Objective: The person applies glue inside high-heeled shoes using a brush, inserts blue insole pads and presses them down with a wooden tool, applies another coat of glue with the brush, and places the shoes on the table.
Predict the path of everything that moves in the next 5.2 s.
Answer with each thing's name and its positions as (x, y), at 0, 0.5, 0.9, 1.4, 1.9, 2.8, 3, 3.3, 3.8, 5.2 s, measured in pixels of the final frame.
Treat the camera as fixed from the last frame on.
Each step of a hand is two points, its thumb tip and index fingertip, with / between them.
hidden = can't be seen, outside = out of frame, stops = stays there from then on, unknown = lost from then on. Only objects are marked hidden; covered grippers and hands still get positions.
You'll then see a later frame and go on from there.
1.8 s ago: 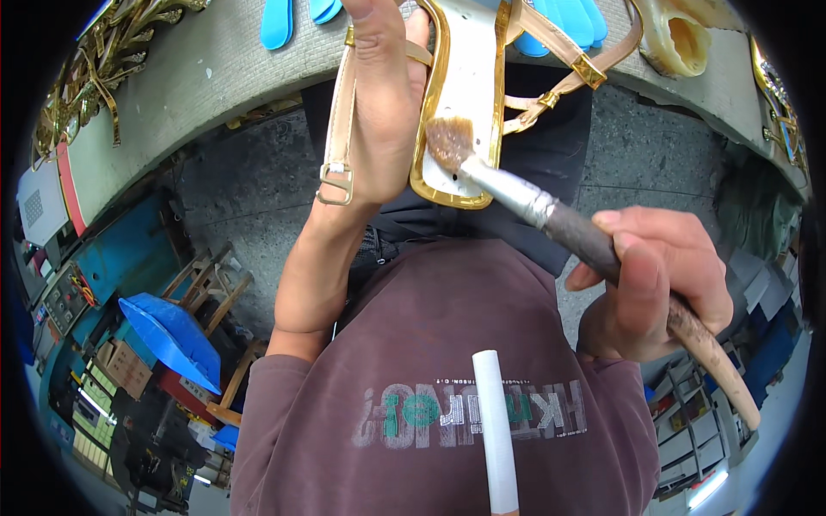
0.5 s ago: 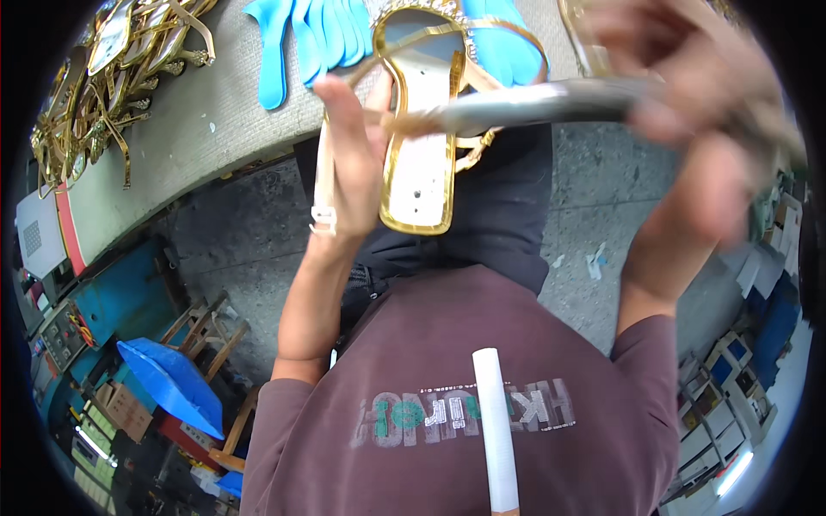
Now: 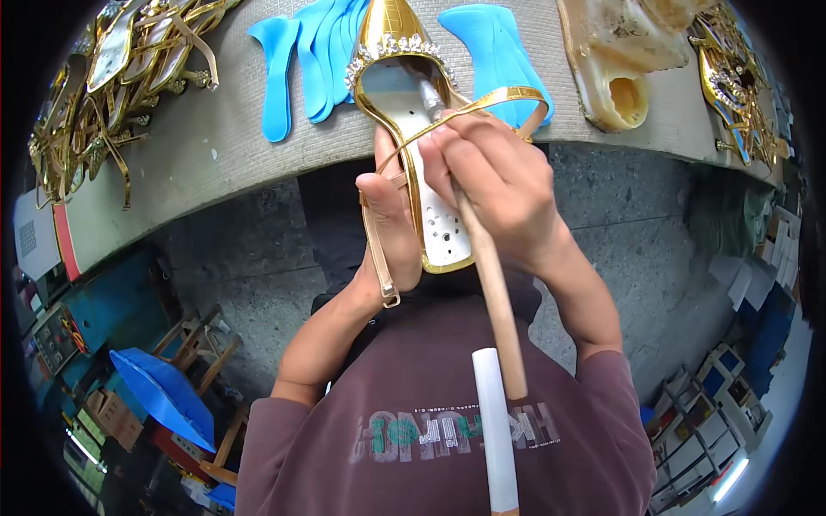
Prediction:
wooden-handled glue brush: (467, 206) (520, 226) (535, 248) (772, 282) (469, 31) (461, 127) (452, 131) (448, 135) (409, 185) (598, 281)
gold high-heeled shoe with rhinestones: (413, 123) (407, 141) (414, 151) (365, 131) (386, 128) (399, 145) (399, 144) (400, 151) (396, 135) (424, 133)
blue insole pad: (490, 62) (490, 62) (490, 62) (490, 62) (467, 56) (395, 215) (395, 193) (399, 198) (399, 181) (429, 181)
left hand: (342, 187)/(423, 112) (324, 196)/(402, 102) (295, 171)/(407, 110) (241, 170)/(367, 100) (364, 148)/(421, 126) (369, 159)/(438, 158) (371, 161)/(435, 157) (425, 226)/(437, 168) (430, 256)/(433, 154) (341, 161)/(428, 115)
right hand: (437, 161)/(452, 151) (485, 180)/(492, 188) (504, 228)/(510, 235) (785, 305)/(779, 250) (481, 43)/(481, 44) (427, 184)/(446, 166) (424, 154)/(432, 135) (421, 149)/(431, 127) (450, 186)/(422, 132) (596, 249)/(615, 234)

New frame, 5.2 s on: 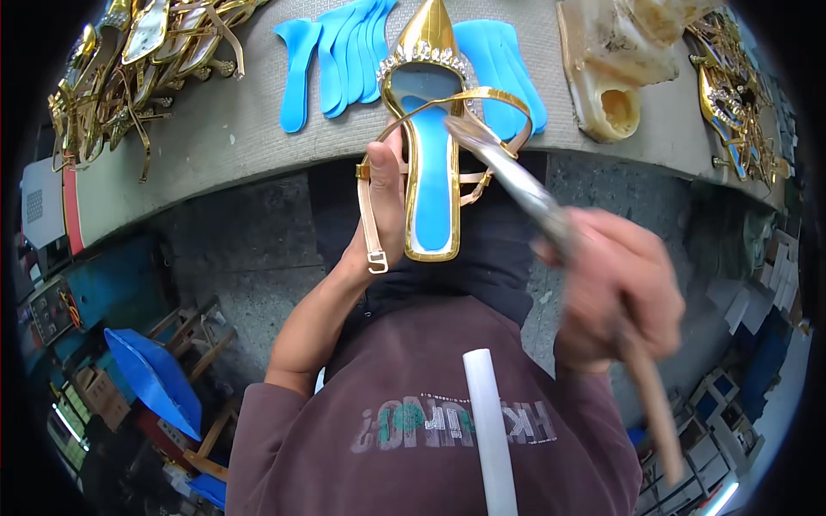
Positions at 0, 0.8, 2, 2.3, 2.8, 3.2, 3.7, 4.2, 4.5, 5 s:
wooden-handled glue brush: (581, 264) (515, 238) (667, 278) (679, 271) (636, 194) (545, 152) (503, 190) (625, 182) (580, 156) (421, 122)
gold high-heeled shoe with rhinestones: (430, 129) (422, 142) outside outside stops
gold high-heeled shoe with rhinestones: (148, 26) (148, 26) (148, 26) (148, 26) outside (449, 84) (419, 123) (432, 105) (435, 92) (444, 116)
blue insole pad: (431, 170) (419, 176) outside outside stops
left hand: (355, 145)/(436, 117) (350, 155)/(418, 98) outside outside (122, 30)/(139, 23) (368, 122)/(405, 103) (414, 146)/(420, 115) (424, 126)/(456, 105) (426, 113)/(439, 94) (429, 142)/(440, 110)
right hand: (579, 234)/(597, 221) (490, 184)/(488, 200) (684, 260)/(666, 264) (701, 255)/(682, 256) (614, 188)/(594, 179) (532, 195)/(549, 161) (518, 194)/(518, 190) (537, 149)/(537, 126) (536, 159)/(530, 139) (473, 101)/(451, 58)

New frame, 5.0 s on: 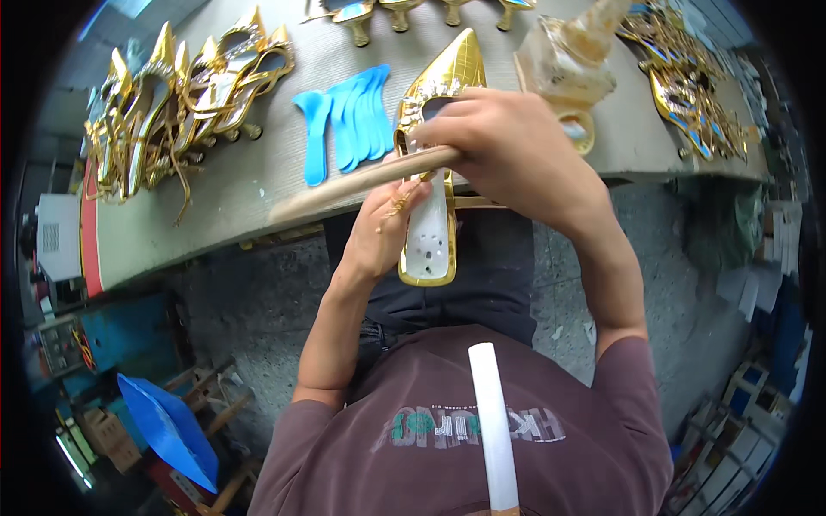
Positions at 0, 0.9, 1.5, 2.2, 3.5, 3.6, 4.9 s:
wooden-handled glue brush: (413, 165) (652, 155) (670, 171) (496, 167) (485, 260) (488, 256) (568, 176)
gold high-heeled shoe with rhinestones: (430, 161) (434, 161) (418, 172) (410, 176) hidden hidden (391, 173)
left hand: (421, 182)/(427, 159) (385, 164)/(419, 180) (378, 182)/(417, 181) (357, 163)/(426, 165) unknown
right hand: (447, 145)/(427, 117) (613, 127)/(605, 132) (704, 172)/(683, 166) (440, 132)/(445, 156) (523, 225)/(506, 245) (523, 223)/(510, 243) (546, 173)/(534, 149)

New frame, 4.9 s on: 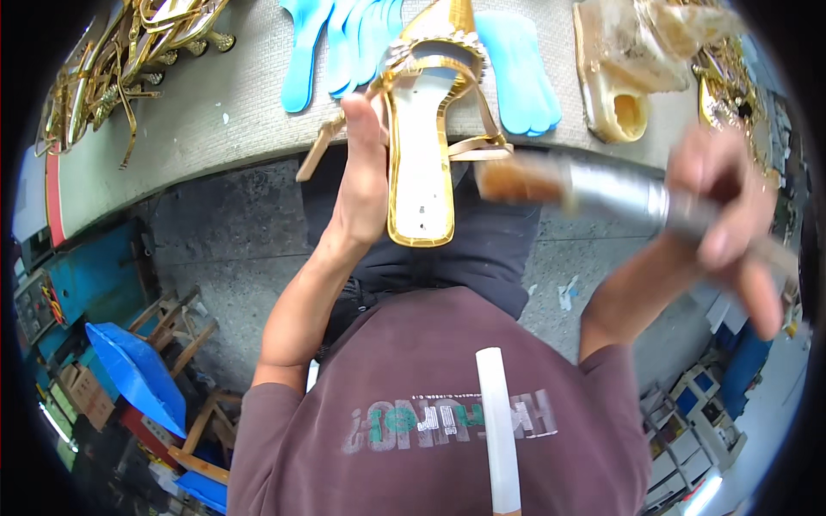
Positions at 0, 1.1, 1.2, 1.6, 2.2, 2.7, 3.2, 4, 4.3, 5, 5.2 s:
wooden-handled glue brush: (671, 209) (508, 253) (510, 280) (523, 294) outside outside (751, 231) (439, 102) (460, 125) (469, 103) (463, 102)
gold high-heeled shoe with rhinestones: (423, 119) (424, 120) (426, 132) (416, 127) (129, 202) (270, 142) (425, 113) (422, 140) (426, 132) stops
blue insole pad: hidden hidden hidden hidden (391, 24) (393, 23) (538, 220) (418, 170) (420, 175) (427, 162) (430, 166)
left hand: (342, 97)/(447, 101) (370, 168)/(382, 93) (366, 158)/(395, 96) (345, 108)/(442, 94) (107, 321)/(127, 187) (172, 239)/(246, 133) (378, 123)/(438, 139) (436, 201)/(438, 154) (398, 141)/(438, 125) (410, 154)/(443, 135) (439, 216)/(443, 148)
right hand: (655, 199)/(630, 147) (483, 211)/(493, 208) (500, 264)/(509, 256) (534, 281)/(537, 278) outside outside (619, 184)/(618, 137) (438, 126)/(447, 120) (436, 161)/(436, 127) (434, 141)/(442, 116) (434, 145)/(439, 112)

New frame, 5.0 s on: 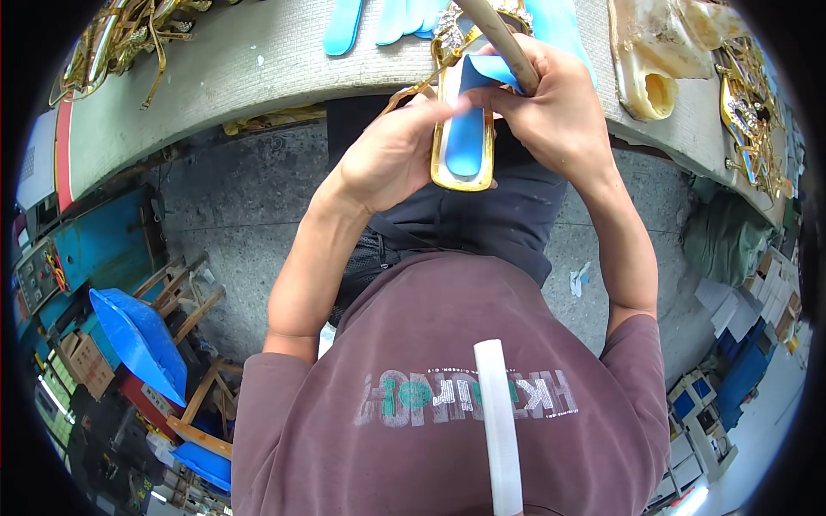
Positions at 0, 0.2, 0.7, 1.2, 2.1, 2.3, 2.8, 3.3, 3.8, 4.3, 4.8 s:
wooden-handled glue brush: (514, 58) (508, 58) (489, 181) (466, 106) (456, 32) (452, 37) (443, 35) (444, 47) (757, 218) (766, 219) (716, 247)
gold high-heeled shoe with rhinestones: (469, 77) (467, 80) (471, 76) (473, 80) (470, 69) (466, 70) (464, 72) (461, 81) (472, 70) (473, 61) (488, 67)
blue insole pad: (467, 114) (469, 118) (470, 112) (463, 123) (457, 102) (457, 105) (458, 107) (451, 117) (446, 107) (441, 104) (475, 106)
left hand: (456, 97)/(484, 89) (482, 161)/(484, 102) (482, 168)/(469, 140) (479, 157)/(485, 113) (468, 154)/(467, 103) (466, 152)/(469, 105) (471, 144)/(477, 113) (459, 98)/(461, 108) (458, 88)/(461, 109) (409, 68)/(465, 93) (442, 48)/(498, 65)
right hand: (478, 90)/(487, 69) (477, 95)/(484, 65) (493, 126)/(501, 98) (481, 120)/(480, 94) (477, 56)/(482, 39) (480, 58)/(485, 44) (479, 55)/(483, 37) (473, 66)/(476, 56) (791, 231)/(749, 168) (769, 185)/(758, 168) (757, 280)/(744, 239)

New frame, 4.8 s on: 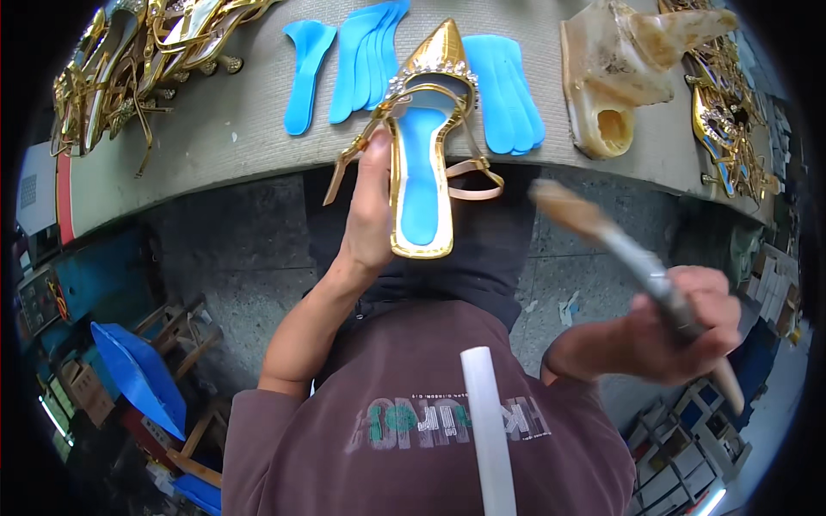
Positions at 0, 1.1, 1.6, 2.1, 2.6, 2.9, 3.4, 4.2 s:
wooden-handled glue brush: (658, 286) (484, 219) (527, 227) (592, 232) (572, 366) (548, 394) (721, 214) hidden
gold high-heeled shoe with rhinestones: (423, 139) (418, 169) (414, 167) (419, 138) (416, 155) (425, 177) (275, 162) outside
blue insole pad: (419, 174) (419, 194) (413, 185) (410, 171) (410, 197) (415, 214) (279, 212) outside
left hand: (376, 131)/(436, 132) (391, 149)/(439, 146) (380, 135)/(435, 136) (369, 127)/(423, 123) (337, 134)/(424, 109) (375, 149)/(448, 166) (195, 227)/(266, 180) (593, 39)/outside
right hand: (709, 314)/(693, 272) (458, 149)/(473, 175) (543, 170)/(524, 189) (569, 182)/(556, 204) (565, 344)/(585, 345) (512, 375)/(540, 368) (733, 191)/(714, 187) (539, 61)/(590, 3)

